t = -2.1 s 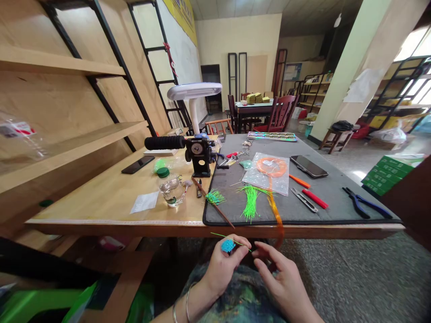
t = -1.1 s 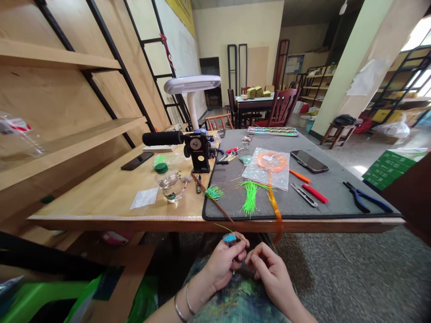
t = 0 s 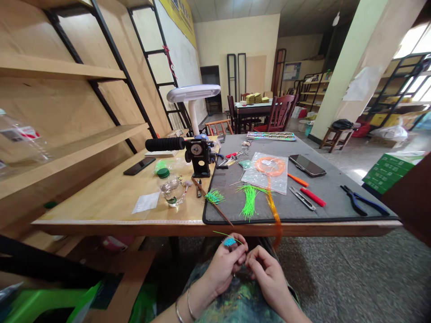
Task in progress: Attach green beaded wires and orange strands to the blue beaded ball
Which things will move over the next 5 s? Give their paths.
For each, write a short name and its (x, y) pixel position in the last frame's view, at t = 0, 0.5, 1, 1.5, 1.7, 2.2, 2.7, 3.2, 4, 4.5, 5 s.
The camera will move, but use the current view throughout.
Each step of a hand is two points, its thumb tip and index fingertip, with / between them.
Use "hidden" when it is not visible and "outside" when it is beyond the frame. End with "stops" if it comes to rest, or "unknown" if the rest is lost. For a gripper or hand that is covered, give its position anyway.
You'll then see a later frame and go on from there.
right hand: (248, 256)/(250, 268) (247, 256)/(251, 268) (248, 255)/(251, 268) (247, 253)/(251, 265) (249, 256)/(248, 259) (250, 256)/(249, 252) (251, 253)/(251, 249) (252, 249)/(252, 254) (254, 244)/(251, 248) stops

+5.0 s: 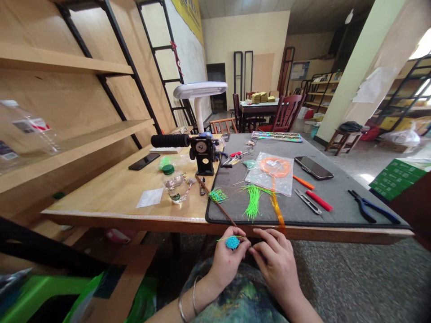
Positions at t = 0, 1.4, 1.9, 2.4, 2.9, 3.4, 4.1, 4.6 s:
blue beaded ball: (232, 242) (235, 241) (234, 240) (236, 238) (243, 240) (249, 244) (250, 249) (252, 255)
single green wire: (234, 236) (236, 235) (236, 233) (239, 233) (246, 236) hidden hidden (267, 254)
left hand: (250, 240)/(244, 238) (252, 240)/(246, 236) (252, 238)/(246, 236) (254, 237)/(247, 235) (259, 243)/(254, 242) (268, 250)/(263, 248) (270, 249)/(267, 249) (265, 254)/(265, 260)
right hand: (256, 246)/(255, 251) (258, 245)/(256, 250) (259, 243)/(256, 245) (261, 241)/(256, 244) (261, 239)/(257, 232) (253, 231)/(250, 237) (273, 246)/(266, 241) (275, 266)/(275, 245)

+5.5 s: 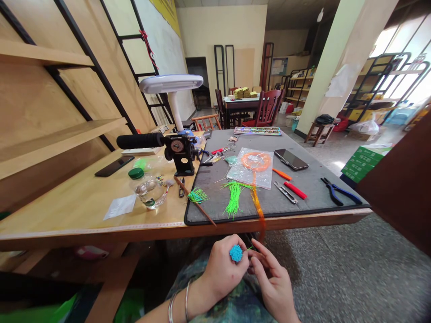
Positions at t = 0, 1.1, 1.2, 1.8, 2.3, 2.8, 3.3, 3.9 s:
blue beaded ball: (236, 254) (235, 246) (236, 247) (241, 255) (242, 263) (243, 263) (240, 258) (240, 258)
single green wire: (249, 249) (247, 237) (248, 236) (251, 241) (254, 248) stops
red lighter: (296, 190) (293, 187) (292, 187) (272, 254) (262, 256) (262, 256) (273, 255) (272, 255)
left hand: (242, 252)/(245, 255) (240, 239)/(243, 244) (240, 238)/(244, 244) (242, 245)/(248, 248) (246, 249)/(251, 253) stops
right hand: (252, 260)/(252, 240) (301, 188)/(297, 185) (295, 186)/(295, 188) (274, 238)/(265, 258) (261, 241)/(261, 268) (261, 240)/(261, 268) (259, 250)/(260, 245) (256, 249)/(256, 251)

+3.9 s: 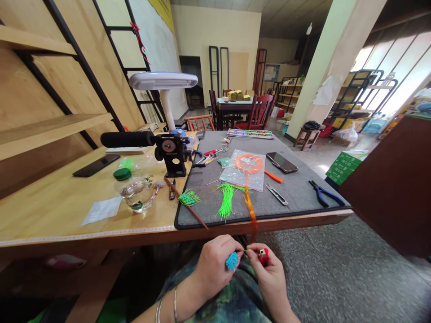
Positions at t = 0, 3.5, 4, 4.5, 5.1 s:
blue beaded ball: (232, 261) hidden hidden (232, 252) (223, 245)
single green wire: (245, 250) hidden hidden (256, 256) (243, 245)
red lighter: (263, 257) hidden outside (381, 294) (314, 262)
dark red wooden chair: hidden hidden (351, 302) (332, 278) (335, 276)

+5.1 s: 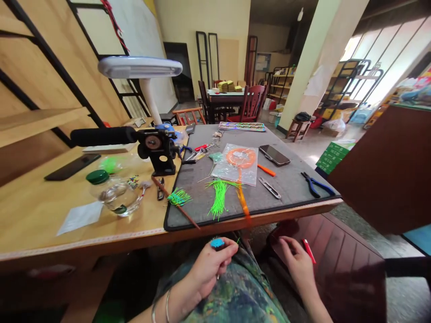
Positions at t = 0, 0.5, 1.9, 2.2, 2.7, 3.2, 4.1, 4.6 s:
blue beaded ball: (217, 243) (220, 245) (227, 248) (229, 248) (227, 242) stops
left hand: (240, 246)/(234, 250) (242, 252)/(235, 255) (230, 256)/(228, 267) (233, 258)/(233, 265) (236, 246)/(229, 258) (235, 245)/(230, 257) (235, 244)/(230, 256) (236, 246)/(235, 251)
right hand: (281, 240)/(281, 241) (240, 247)/(238, 248) (238, 246)/(238, 254) (237, 248)/(239, 256) (238, 249)/(240, 249) (238, 254)/(240, 247) (238, 254)/(236, 243) (237, 253)/(236, 242)

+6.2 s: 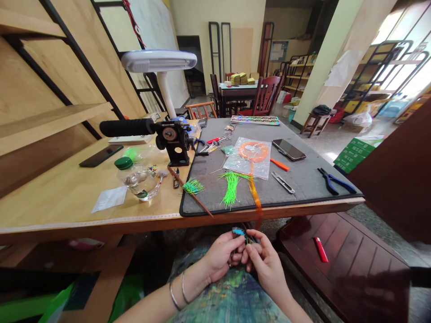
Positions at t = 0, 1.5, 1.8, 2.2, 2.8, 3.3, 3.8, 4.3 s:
left hand: (247, 235)/(241, 246) (247, 235)/(240, 243) (244, 232)/(241, 238) (244, 232)/(241, 242) (245, 233)/(239, 243) (245, 234)/(239, 242) (248, 236)/(243, 241) (247, 236)/(241, 239)
right hand: (248, 243)/(247, 234) (250, 240)/(246, 234) (250, 241)/(250, 230) (246, 245)/(247, 231) (245, 245)/(247, 231) (247, 244)/(248, 231) (248, 240)/(250, 234) (247, 238)/(249, 245)

